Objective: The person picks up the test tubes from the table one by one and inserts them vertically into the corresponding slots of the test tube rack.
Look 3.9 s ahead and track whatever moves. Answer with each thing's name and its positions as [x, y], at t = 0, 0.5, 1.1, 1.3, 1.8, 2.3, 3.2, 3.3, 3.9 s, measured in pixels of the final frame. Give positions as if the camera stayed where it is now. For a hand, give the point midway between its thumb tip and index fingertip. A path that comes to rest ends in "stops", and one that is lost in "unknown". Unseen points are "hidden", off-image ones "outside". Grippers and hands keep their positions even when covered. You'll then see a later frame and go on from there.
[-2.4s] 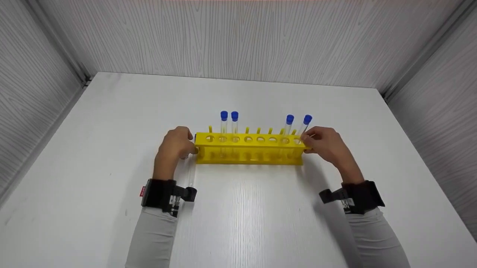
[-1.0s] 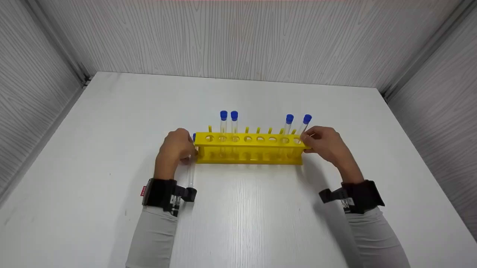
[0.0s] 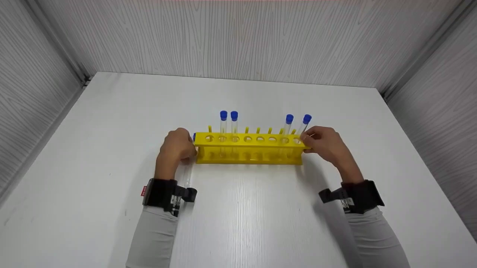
clear test tube with blue cap: [191, 161] [190, 160] [189, 158] [188, 156] [187, 154] [186, 150] [187, 141] [187, 140] [192, 135]
left hand: [191, 146] [190, 146] [186, 142] [187, 142] [187, 142] [187, 136] [185, 125] [186, 124] [192, 121]

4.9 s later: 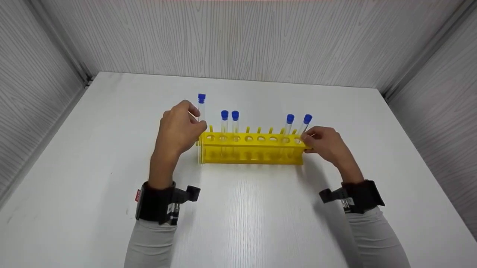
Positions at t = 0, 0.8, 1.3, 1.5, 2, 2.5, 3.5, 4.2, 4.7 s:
clear test tube with blue cap: hidden [201, 123] [201, 121] [201, 119] [199, 116] [200, 113] [204, 115] [208, 122] [209, 128]

